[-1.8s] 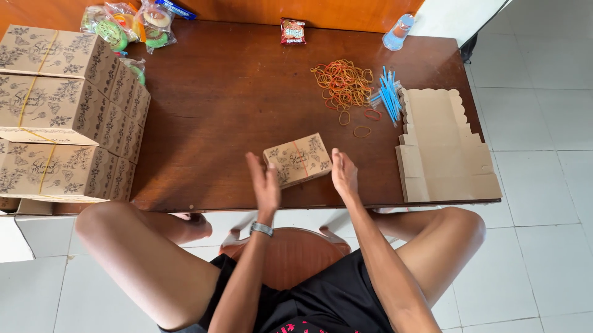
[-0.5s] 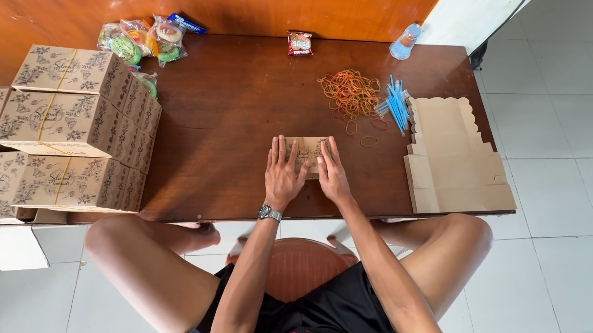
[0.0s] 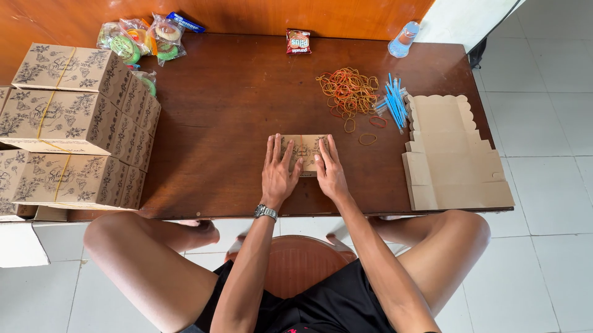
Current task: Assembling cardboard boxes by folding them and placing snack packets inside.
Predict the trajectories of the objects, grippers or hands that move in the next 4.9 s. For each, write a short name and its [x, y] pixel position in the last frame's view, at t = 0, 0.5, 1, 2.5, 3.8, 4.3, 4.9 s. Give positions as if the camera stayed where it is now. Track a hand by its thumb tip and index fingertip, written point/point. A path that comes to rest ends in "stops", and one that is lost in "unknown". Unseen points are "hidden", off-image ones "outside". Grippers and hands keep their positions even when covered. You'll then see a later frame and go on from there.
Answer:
printed cardboard box with red rubber band: [303, 154] [301, 155] [301, 154] [299, 155] [287, 167] [284, 165] [273, 171]
left hand: [301, 159]/[292, 142] [297, 158]/[283, 138] [300, 175]/[285, 142] [279, 166]/[271, 156] [271, 168]/[256, 176] [281, 166]/[250, 180] [251, 182]/[276, 161]
right hand: [316, 157]/[320, 139] [316, 158]/[321, 137] [306, 172]/[321, 139] [321, 160]/[329, 147] [313, 165]/[320, 160] [311, 165]/[321, 156] [305, 168]/[308, 166]

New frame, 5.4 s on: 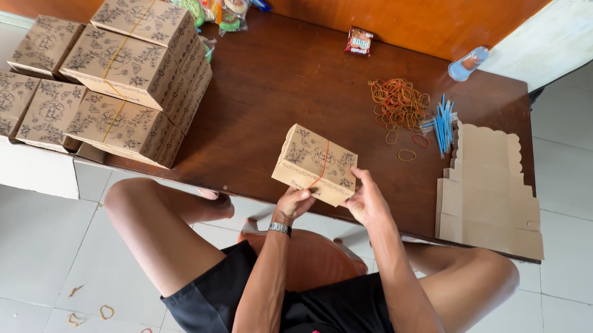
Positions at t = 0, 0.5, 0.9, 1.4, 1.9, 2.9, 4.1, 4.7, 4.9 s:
printed cardboard box with red rubber band: [316, 164] [318, 159] [320, 152] [293, 154] [155, 118] [103, 110] [101, 106] [96, 109] [94, 108]
left hand: [312, 194]/[315, 172] [311, 183]/[319, 161] [296, 166]/[310, 154] [282, 160]/[274, 153] [127, 119]/[147, 114] [69, 105]/[89, 133] [69, 100]/[27, 131] [156, 92]/[131, 65] [159, 93]/[132, 65]
right hand: [352, 167]/[346, 170] [354, 167]/[351, 165] [348, 164]/[356, 161] [319, 170]/[328, 161] [326, 180]/[322, 176] [325, 188]/[330, 182] stops

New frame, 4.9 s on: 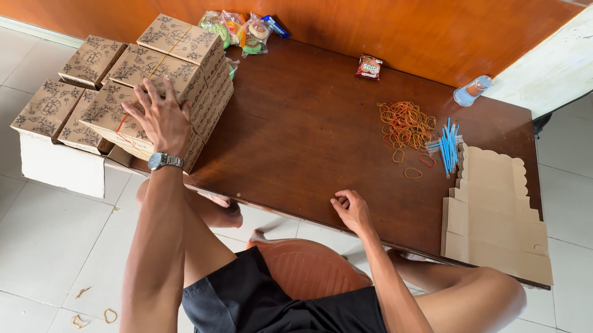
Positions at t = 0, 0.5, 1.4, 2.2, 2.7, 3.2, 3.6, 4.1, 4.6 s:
flat scalloped cardboard box blank: [494, 214] [494, 214] [494, 214] [493, 211] [501, 209] [394, 153] [334, 148] stops
left hand: [188, 103]/[167, 78] [187, 102]/[168, 75] [289, 198]/[291, 180] [291, 194]/[291, 179] [291, 196]/[290, 179] [292, 196]/[292, 178] [289, 179]/[290, 150] [299, 198]/[307, 178] [301, 190]/[305, 176]
right hand: [333, 202]/[337, 196] [334, 201]/[336, 199] [437, 214]/[460, 212] [471, 217]/[468, 217] [500, 212]/[495, 210] [366, 166]/[365, 160] [318, 163]/[322, 157] [340, 205]/[350, 187] [342, 200]/[349, 189]

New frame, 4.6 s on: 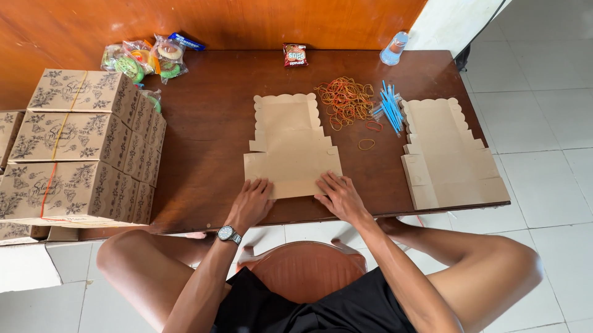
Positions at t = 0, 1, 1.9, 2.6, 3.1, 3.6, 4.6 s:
left hand: [272, 199]/[271, 184] [256, 172]/[257, 173] [250, 175]/[245, 164] [285, 174]/[263, 163] [297, 177]/[260, 158] [292, 176]/[259, 160] [268, 177]/[259, 163]
right hand: [313, 196]/[316, 183] [322, 161]/[327, 159] [322, 160]/[330, 152] [304, 166]/[324, 152] [297, 172]/[320, 151] [305, 168]/[320, 151] [318, 173]/[323, 156]

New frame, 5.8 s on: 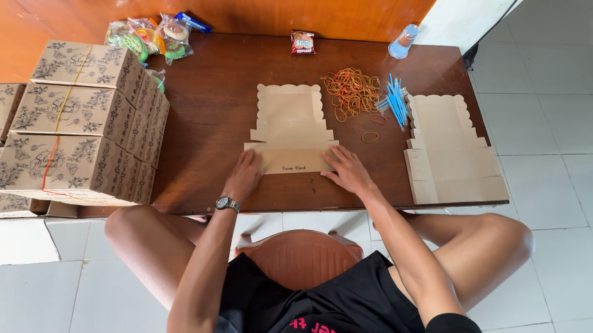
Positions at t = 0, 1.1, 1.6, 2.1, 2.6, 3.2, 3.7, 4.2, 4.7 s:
flat scalloped cardboard box blank: [292, 137] [293, 149] [293, 157] [293, 158] [293, 159] [295, 160] [298, 157] [298, 151] [296, 148]
left hand: [263, 173]/[261, 156] [261, 180]/[264, 164] [259, 192]/[264, 172] [262, 201]/[264, 173] [269, 202]/[274, 172] [272, 204]/[274, 176] [266, 177]/[267, 168] [258, 162]/[254, 153] [262, 175]/[275, 151]
right hand: [322, 173]/[323, 155] [329, 186]/[331, 169] [346, 194]/[340, 177] [337, 199]/[326, 168] [340, 199]/[326, 171] [340, 190]/[329, 173] [343, 172]/[340, 170] [342, 158]/[349, 171] [337, 163]/[350, 147]

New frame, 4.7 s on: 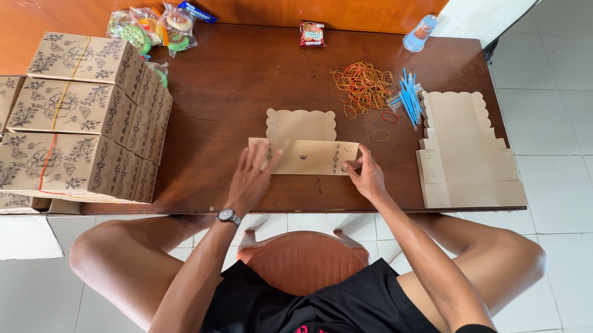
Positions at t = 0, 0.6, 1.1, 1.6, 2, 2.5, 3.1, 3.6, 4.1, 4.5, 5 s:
left hand: [267, 176]/[281, 152] [279, 187]/[288, 166] [282, 175]/[281, 158] [276, 172]/[275, 153] [277, 174]/[277, 159] [274, 173]/[276, 156] [271, 180]/[275, 156] [273, 182]/[286, 169] [274, 185]/[289, 171] [280, 188]/[297, 176] [304, 181]/[293, 173]
right hand: [345, 165]/[359, 147] [343, 168]/[349, 161] [338, 167]/[341, 160] [347, 164]/[343, 162] [346, 166]/[339, 155] [344, 162]/[346, 148] [336, 168]/[337, 162] [335, 176]/[326, 169] [327, 179]/[324, 167] [313, 180]/[319, 169] [306, 181]/[319, 170]

